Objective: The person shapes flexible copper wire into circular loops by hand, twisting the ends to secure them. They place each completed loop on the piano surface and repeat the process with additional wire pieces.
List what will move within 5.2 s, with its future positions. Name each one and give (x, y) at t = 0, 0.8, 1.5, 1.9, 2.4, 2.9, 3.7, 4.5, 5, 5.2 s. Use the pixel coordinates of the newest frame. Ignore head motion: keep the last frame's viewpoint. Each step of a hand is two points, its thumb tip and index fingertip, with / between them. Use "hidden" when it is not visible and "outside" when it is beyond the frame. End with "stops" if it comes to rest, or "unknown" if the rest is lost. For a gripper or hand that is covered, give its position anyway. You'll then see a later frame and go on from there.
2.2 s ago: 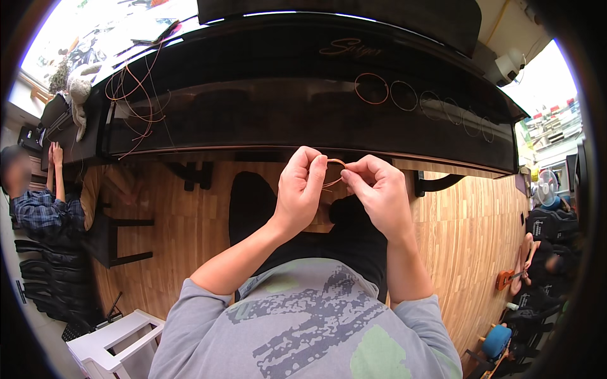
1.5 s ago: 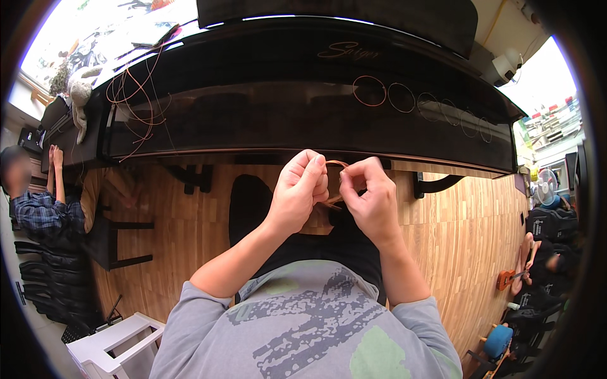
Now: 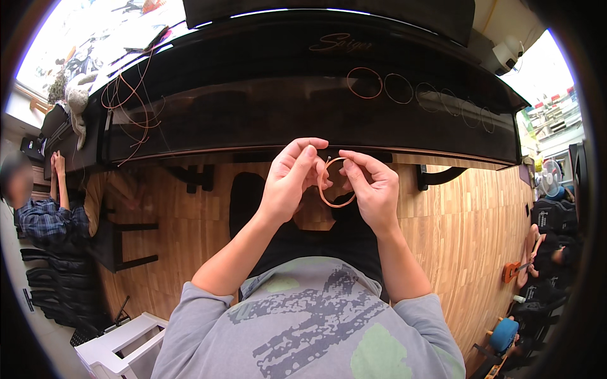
thick coiled copper wire loop: (338, 182) (329, 176) (332, 180) (320, 165) (326, 170) (322, 174) (318, 179) (319, 188) (309, 174) (309, 163)
left hand: (310, 148)/(325, 146) (318, 159)/(320, 153) (322, 168)/(325, 153) (299, 141)/(312, 160) (272, 137)/(322, 148) (300, 145)/(339, 147) (301, 150)/(335, 155) (305, 159)/(342, 176) (290, 140)/(334, 155) (284, 130)/(329, 140)
right hand: (348, 164)/(342, 155) (352, 157)/(350, 154) (350, 163)/(341, 160) (338, 160)/(343, 138) (312, 194)/(344, 136) (313, 198)/(325, 149) (310, 201)/(317, 154) (321, 165)/(319, 167) (318, 177)/(327, 122) (314, 188)/(320, 125)

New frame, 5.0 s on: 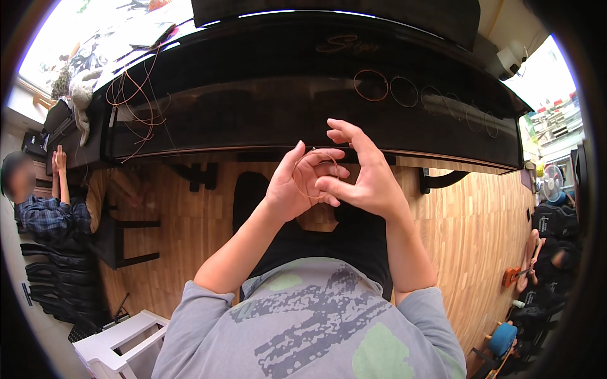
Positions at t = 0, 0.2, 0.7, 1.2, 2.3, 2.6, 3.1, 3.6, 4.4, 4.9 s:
thick coiled copper wire loop: (316, 174) (316, 164) (334, 97) (331, 84) stops
long thin copper wire: hidden hidden hidden hidden (155, 118) (155, 118) (147, 99) (164, 115) (178, 108) (181, 110)
left hand: (297, 140)/(340, 156) (291, 130)/(335, 141) (287, 106)/(287, 98) (326, 99)/(327, 84) (317, 116)/(316, 113) (201, 158)/(196, 156) (178, 128)/(187, 125) (206, 159)/(214, 162) (199, 173)/(204, 171) (161, 69)/(156, 46)
right hand: (325, 178)/(334, 123) (319, 189)/(328, 127) (333, 116)/(351, 70) (368, 105)/(369, 99) (369, 104)/(373, 104) (373, 108)/(379, 112) (299, 180)/(303, 181) (268, 192)/(270, 185) (213, 148)/(207, 144) (229, 136)/(222, 141)

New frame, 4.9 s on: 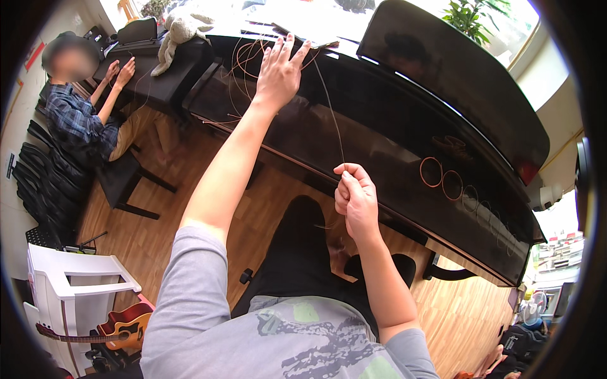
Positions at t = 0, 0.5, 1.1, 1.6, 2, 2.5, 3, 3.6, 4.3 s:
long thin copper wire: (336, 128) (372, 158) (343, 233) (388, 241) (427, 204) (442, 206) (445, 242) (402, 227) (360, 256)
left hand: (297, 64)/(308, 40) (296, 53)/(310, 34) (302, 57)/(309, 32) (308, 75)/(320, 36) (363, 207)/(370, 177) (379, 216)/(390, 216) (402, 254)/(418, 250) (376, 264)/(388, 256) (369, 295)/(380, 297)
right hand: (346, 171)/(338, 171) (388, 254)/(381, 253) (435, 341)/(431, 337) (460, 305)/(456, 303) (459, 277)/(454, 275) (430, 263)/(423, 259) (423, 257)/(416, 255) (406, 269)/(431, 247) outside

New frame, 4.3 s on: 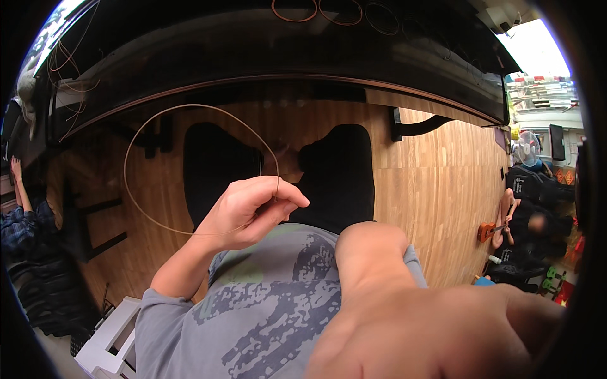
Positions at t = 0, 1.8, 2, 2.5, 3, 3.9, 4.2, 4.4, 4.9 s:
long thin copper wire: (201, 166) (259, 187) (290, 172) (275, 147) (306, 132) (288, 131) (278, 151) (273, 177) (271, 184)
left hand: (286, 205)/(299, 202) (313, 240)/(319, 233) (317, 240)/(325, 226) (196, 173)/(190, 159) (238, 159)/(244, 147) (272, 158)/(283, 153) (268, 152)/(276, 155) (269, 150)/(275, 156) (267, 153)/(266, 144)

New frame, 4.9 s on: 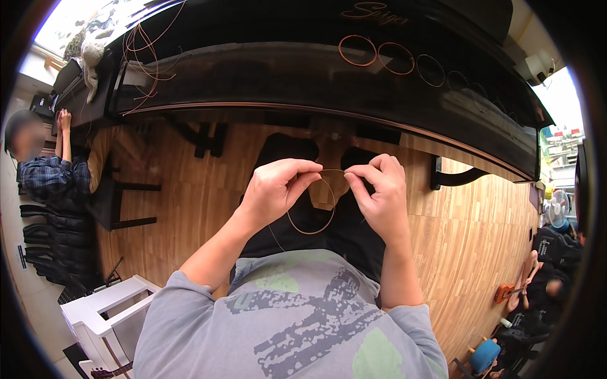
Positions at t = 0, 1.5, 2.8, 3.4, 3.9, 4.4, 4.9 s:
long thin copper wire: (312, 202) (318, 173) (360, 144) (345, 133) (322, 127) (312, 120) (311, 129)
left hand: (315, 175)/(315, 167) (311, 160)/(308, 174) (301, 126)/(314, 137) (328, 106)/(331, 114) (309, 110)/(310, 117) (295, 116)/(295, 137) (294, 121)/(303, 138)
right hand: (352, 173)/(354, 172) (361, 170)/(356, 154) (371, 113)/(349, 95) (340, 103)/(329, 70) (394, 77)/(392, 108) (421, 55)/(415, 83) (448, 57)/(441, 81)

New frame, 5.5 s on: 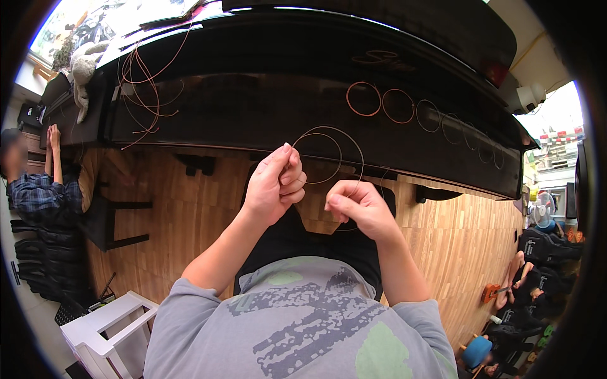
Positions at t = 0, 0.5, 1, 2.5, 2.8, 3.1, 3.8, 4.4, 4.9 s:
long thin copper wire: (322, 154) (326, 161) (342, 162) (353, 177) (347, 180) (352, 181) (346, 191) (359, 195) (351, 191)
left hand: (282, 143)/(290, 164) (289, 146)/(292, 168) (299, 140)/(302, 161) (331, 156)/(336, 179) (326, 160)/(332, 183) (331, 162)/(336, 184) (333, 167)/(338, 187) (334, 224)/(336, 205) (348, 166)/(341, 181)
right hand: (331, 198)/(328, 208) (392, 219)/(364, 178) (301, 220)/(308, 208) (374, 190)/(380, 180) (369, 174)/(371, 156) (373, 164)/(349, 162) (357, 159)/(352, 166) (374, 164)/(373, 151) (365, 156)/(361, 142)

